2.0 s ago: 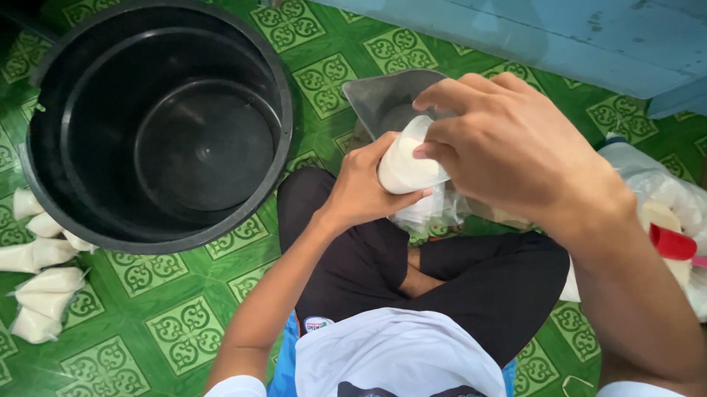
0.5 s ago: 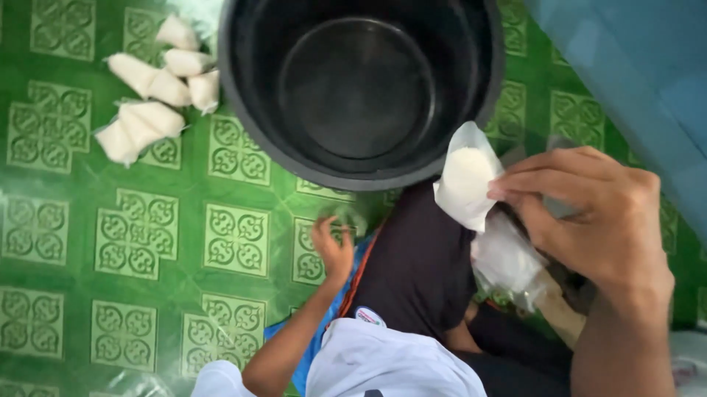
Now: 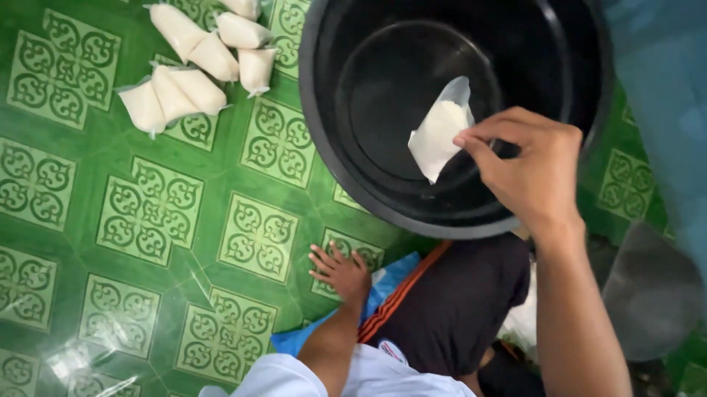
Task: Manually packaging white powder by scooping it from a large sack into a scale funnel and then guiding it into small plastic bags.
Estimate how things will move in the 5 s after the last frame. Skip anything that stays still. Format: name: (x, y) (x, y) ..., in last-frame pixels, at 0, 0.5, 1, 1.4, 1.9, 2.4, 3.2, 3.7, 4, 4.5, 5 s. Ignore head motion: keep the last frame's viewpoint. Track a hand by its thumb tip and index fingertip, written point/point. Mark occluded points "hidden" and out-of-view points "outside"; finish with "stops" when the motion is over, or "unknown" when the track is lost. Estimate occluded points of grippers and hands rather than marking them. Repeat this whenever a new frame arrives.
filled plastic bag of white powder: (440, 132) (370, 74) (354, 77) (350, 76) (351, 82) (354, 80) (347, 80) stops
left hand: (354, 251)/(330, 242) (361, 259)/(336, 250) (361, 260)/(338, 253) (361, 260)/(338, 252) (360, 259)/(337, 251) (360, 258)/(336, 250) (358, 258)/(335, 249) (354, 255)/(330, 245) (349, 250)/(325, 242) (396, 255)/(387, 240) (484, 305)/(492, 282)
right hand: (458, 134)/(464, 132) (369, 68)/(371, 64) (351, 94)/(347, 90) (355, 57)/(360, 57) (367, 63)/(356, 61) (372, 33)/(369, 29) (390, 118)/(401, 68) (451, 335)/(459, 330) (493, 353)/(501, 352) (561, 368)/(564, 362) (538, 304)/(538, 301)

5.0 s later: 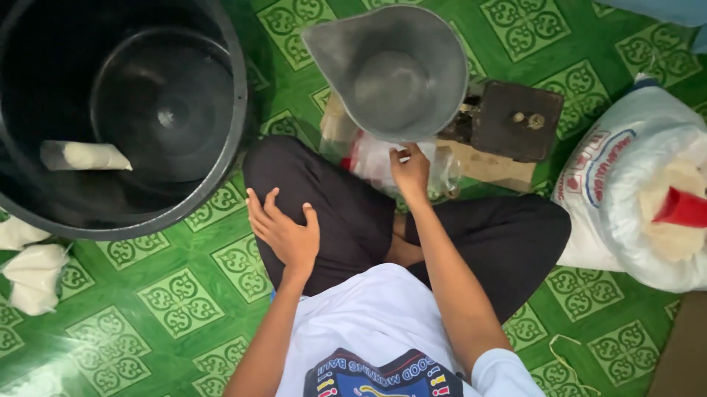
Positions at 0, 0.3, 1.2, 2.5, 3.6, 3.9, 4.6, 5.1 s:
small clear plastic bag: hidden hidden hidden (435, 180) (451, 205) (439, 183) (439, 166) (447, 166)
left hand: (304, 207)/(275, 190) (304, 207)/(275, 190) (305, 206)/(278, 189) (307, 206)/(279, 187) (395, 186)/(400, 185) (377, 170)/(385, 167) (402, 189)/(372, 152) (480, 203)/(452, 163)
right hand: (395, 150)/(400, 146) (389, 140)/(390, 156) (411, 161)/(408, 161) (419, 201)/(421, 201) (503, 176)/(503, 176) (495, 155)/(494, 145) (501, 133)/(504, 126) (458, 158)/(467, 167)

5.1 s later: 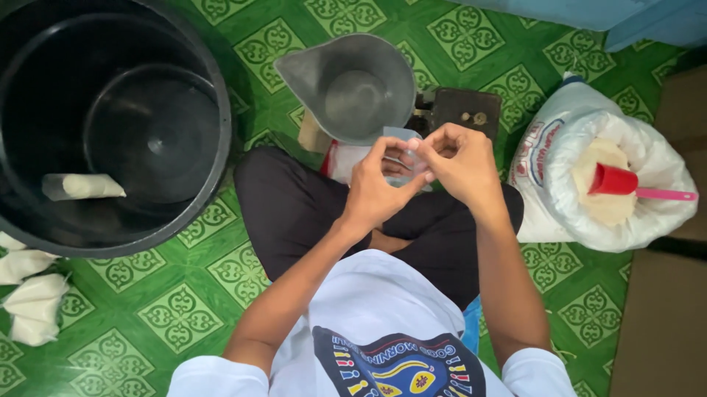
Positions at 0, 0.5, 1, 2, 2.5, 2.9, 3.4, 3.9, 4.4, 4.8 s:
small clear plastic bag: (404, 152) (371, 167) (377, 192) (391, 178) (406, 169) (420, 156) (424, 153) (414, 155) (406, 159) (403, 165)
left hand: (433, 178)/(408, 150) (367, 191)/(363, 181) (371, 193)/(369, 185) (435, 352)/(442, 349) unknown
right hand: (411, 145)/(420, 151) (487, 159)/(484, 163) (380, 203)/(383, 200) (406, 200)/(408, 199) (428, 187)/(437, 176) (428, 170)/(436, 168) (417, 178)/(437, 181) (424, 169)/(445, 162) (427, 158)/(428, 139) (409, 153)/(408, 149)

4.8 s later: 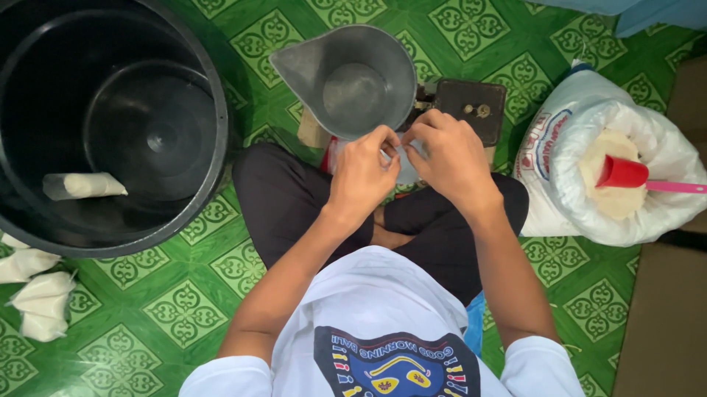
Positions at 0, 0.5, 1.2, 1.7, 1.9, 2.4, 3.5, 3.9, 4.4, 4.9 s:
small clear plastic bag: (405, 160) (408, 155) (476, 152) (550, 163) (562, 175) (570, 174) (597, 153) (619, 145) (625, 146) (628, 148)
red plastic scoop cup: (623, 173) (623, 173) (623, 173) (623, 173) (623, 173) (624, 167) (629, 160) (641, 167) (671, 160) outside
left hand: (394, 159)/(396, 147) (393, 156)/(397, 151) (460, 159)/(470, 147) (544, 171)/(551, 154) (558, 179)/(565, 163) (559, 179)/(569, 160) (591, 160)/(605, 140) (611, 153)/(623, 132) (619, 156)/(625, 133) (631, 162)/(635, 137)
right hand: (411, 147)/(410, 143) (429, 148)/(428, 141) (495, 150)/(486, 149) (551, 176)/(554, 154) (574, 180)/(579, 166) (597, 173)/(643, 171) (606, 167)/(638, 165) (643, 170)/(656, 180) (673, 159)/(691, 171) (677, 147)/outside

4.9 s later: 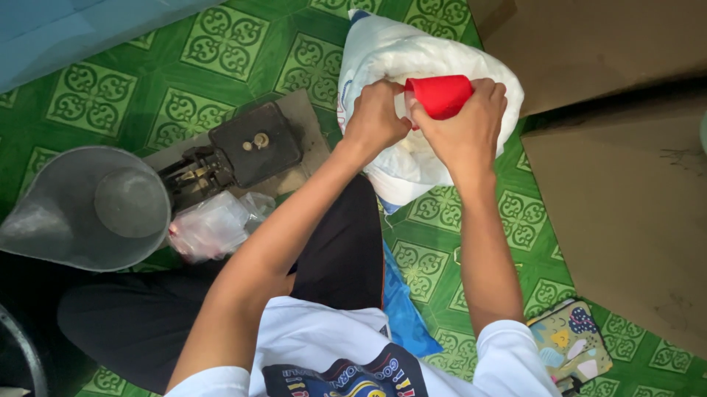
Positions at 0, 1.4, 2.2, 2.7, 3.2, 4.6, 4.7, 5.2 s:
small clear plastic bag: (401, 107) (407, 101) (378, 120) (396, 110) (402, 105) (419, 86) (417, 84) (426, 86)
red plastic scoop cup: (440, 95) (471, 82) (438, 117) (451, 109) (448, 95) (466, 62) (464, 61) (483, 57)
left hand: (408, 121)/(404, 91) (403, 114)/(401, 72) (373, 135)/(371, 98) (393, 127)/(393, 92) (402, 123)/(398, 86) (426, 93)/(436, 64) (426, 93)/(436, 66) (423, 106)/(422, 57)
right hand: (413, 103)/(465, 85) (462, 78)/(499, 79) (419, 127)/(450, 124) (454, 111)/(472, 113) (449, 92)/(474, 94) (429, 77)/(505, 56) (427, 74)/(500, 56) (447, 71)/(521, 47)

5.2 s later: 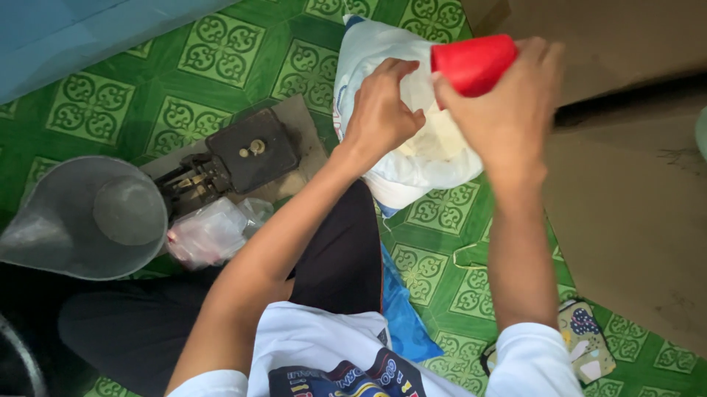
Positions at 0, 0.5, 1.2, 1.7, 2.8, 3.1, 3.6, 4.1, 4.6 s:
small clear plastic bag: (418, 93) (384, 105) (368, 117) (243, 176) (97, 212) (145, 194) (149, 194) (138, 199) (145, 195)
red plastic scoop cup: (473, 64) (430, 115) stops
left hand: (416, 113)/(413, 64) (389, 126)/(389, 78) (372, 145)/(375, 92) (243, 201)/(239, 148) (93, 224)/(91, 199) (139, 206)/(135, 188) (146, 207)/(138, 187) (144, 224)/(133, 210) (141, 220)/(134, 221)
right hand: (437, 79)/(510, 54) (411, 114)/(449, 104) (430, 131)/(459, 99) (254, 152)/(270, 116) (98, 205)/(104, 200) (155, 186)/(154, 181) (160, 178)/(161, 172) (151, 197)/(143, 178) (147, 165)/(151, 169)

